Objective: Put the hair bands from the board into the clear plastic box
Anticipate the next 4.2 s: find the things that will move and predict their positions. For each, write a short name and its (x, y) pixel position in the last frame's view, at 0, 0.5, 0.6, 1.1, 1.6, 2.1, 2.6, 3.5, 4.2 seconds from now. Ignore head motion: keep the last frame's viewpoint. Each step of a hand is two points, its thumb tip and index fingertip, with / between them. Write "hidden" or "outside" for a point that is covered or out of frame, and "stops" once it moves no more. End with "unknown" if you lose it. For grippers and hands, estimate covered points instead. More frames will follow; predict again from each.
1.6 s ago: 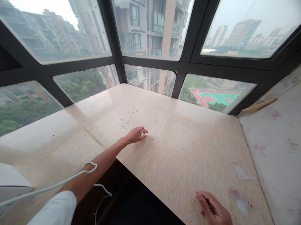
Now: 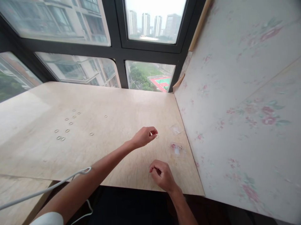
small pale hair band: (157, 135) (177, 147) hidden hidden hidden hidden hidden hidden hidden
small pinkish hair band: (105, 116) (105, 116) (105, 116) (105, 116) (105, 116) (105, 116) (114, 121) (138, 133) (172, 147)
left hand: (156, 135)/(157, 136) (175, 148)/(178, 150) (174, 146)/(177, 148) (141, 143)/(143, 144) (117, 151)/(121, 151) (115, 150)/(118, 151) (114, 150)/(118, 151) (113, 146)/(117, 148) (114, 146)/(116, 146)
right hand: (154, 170)/(150, 174) (152, 173)/(147, 172) (151, 172)/(146, 172) (149, 167)/(148, 172) (122, 140)/(123, 139) (106, 116)/(107, 117) (106, 120)/(109, 120) (136, 131)/(141, 131) (175, 149)/(173, 148)

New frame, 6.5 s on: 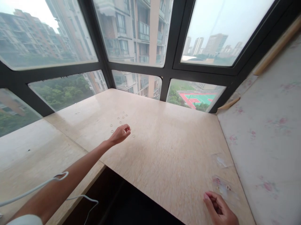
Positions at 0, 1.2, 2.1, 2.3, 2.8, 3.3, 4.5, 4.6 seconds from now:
thin tan hair band: (123, 117) (123, 117) (123, 117) (123, 117) (123, 117) (123, 117) (137, 124) (138, 126)
left hand: (129, 131)/(130, 132) (223, 185)/(226, 188) (160, 156)/(162, 158) (150, 152)/(151, 155) (146, 154)/(149, 156) (147, 156)/(148, 158) (148, 152)/(150, 154) (147, 151)/(150, 152)

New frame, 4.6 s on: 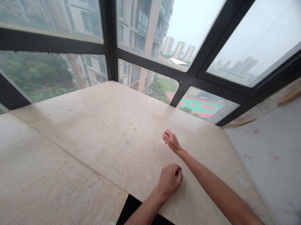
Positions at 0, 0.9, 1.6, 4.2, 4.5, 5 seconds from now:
thin tan hair band: (163, 138) (207, 169) (266, 216) hidden hidden hidden
left hand: (179, 171)/(182, 172) (179, 163)/(179, 165) (180, 161)/(177, 160) (181, 167)/(179, 168) (180, 171)/(179, 169) (168, 169)/(168, 165)
right hand: (164, 134)/(165, 137) (210, 166)/(209, 169) (272, 218)/(264, 217) outside (184, 217)/(184, 193) (182, 221)/(178, 202)

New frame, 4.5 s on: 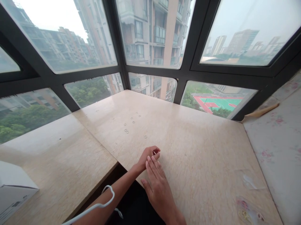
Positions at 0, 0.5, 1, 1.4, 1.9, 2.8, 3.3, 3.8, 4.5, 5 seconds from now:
olive yellow hair band: (125, 124) (125, 124) hidden hidden hidden (222, 176) (260, 212) hidden hidden hidden
left hand: (160, 154)/(161, 153) (149, 150)/(152, 149) (123, 127)/(125, 125) (124, 125)/(124, 128) (134, 126)/(134, 128) (225, 177)/(222, 176) (263, 214)/(263, 215) (203, 173)/(205, 175) (171, 164)/(175, 166) (170, 161)/(171, 167)
right hand: (144, 179)/(145, 160) (140, 179)/(137, 164) (156, 171)/(154, 165) (157, 169)/(154, 166) (158, 170)/(153, 169) (193, 207)/(184, 201) (194, 208)/(186, 202) (200, 216)/(195, 217) (191, 207)/(187, 205) (167, 156)/(165, 156)

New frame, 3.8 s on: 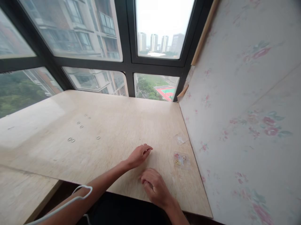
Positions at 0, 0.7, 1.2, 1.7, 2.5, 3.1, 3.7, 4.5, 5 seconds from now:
thin greenish hair band: (98, 138) (98, 138) (98, 138) (99, 139) (99, 139) (99, 136) (110, 140) (157, 154) (184, 162)
left hand: (150, 150)/(153, 151) (124, 155)/(129, 155) (124, 153)/(126, 157) unknown
right hand: (147, 183)/(142, 187) (142, 181)/(138, 182) (112, 149)/(111, 151) (98, 137)/(96, 136) (100, 138)/(99, 141) (99, 135)/(98, 138) (111, 142)/(109, 143) (159, 158)/(157, 156) (186, 165)/(186, 162)

